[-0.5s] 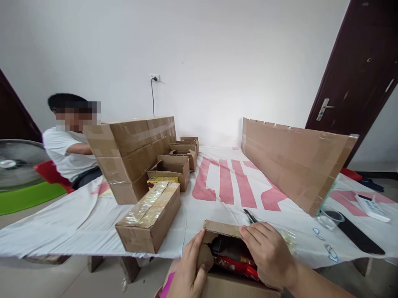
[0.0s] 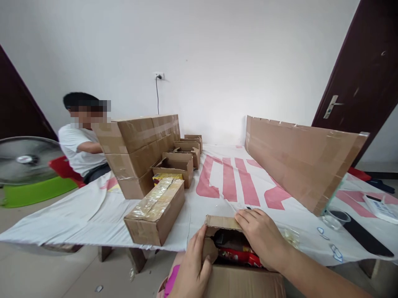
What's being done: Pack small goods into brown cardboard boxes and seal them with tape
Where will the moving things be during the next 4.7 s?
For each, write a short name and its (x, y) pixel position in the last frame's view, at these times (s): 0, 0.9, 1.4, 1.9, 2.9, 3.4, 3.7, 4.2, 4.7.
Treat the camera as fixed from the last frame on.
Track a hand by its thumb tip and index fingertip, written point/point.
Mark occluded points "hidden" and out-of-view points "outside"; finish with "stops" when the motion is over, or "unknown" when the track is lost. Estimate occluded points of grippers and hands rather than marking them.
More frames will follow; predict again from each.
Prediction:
brown cardboard box with red snack packets: (238, 260) (238, 241) (238, 235) (237, 234) (235, 234) (233, 233) (232, 232) stops
left hand: (204, 256)/(205, 227) (213, 285)/(221, 235) (216, 222)/(210, 241) (214, 222)/(210, 239) (213, 221)/(211, 237) stops
right hand: (244, 224)/(234, 219) (265, 279)/(247, 240) (252, 231)/(250, 218) (243, 219)/(239, 218) (236, 233)/(235, 228) (240, 225)/(239, 233) (245, 215)/(244, 223) (250, 210)/(249, 215) (268, 197)/(266, 201)

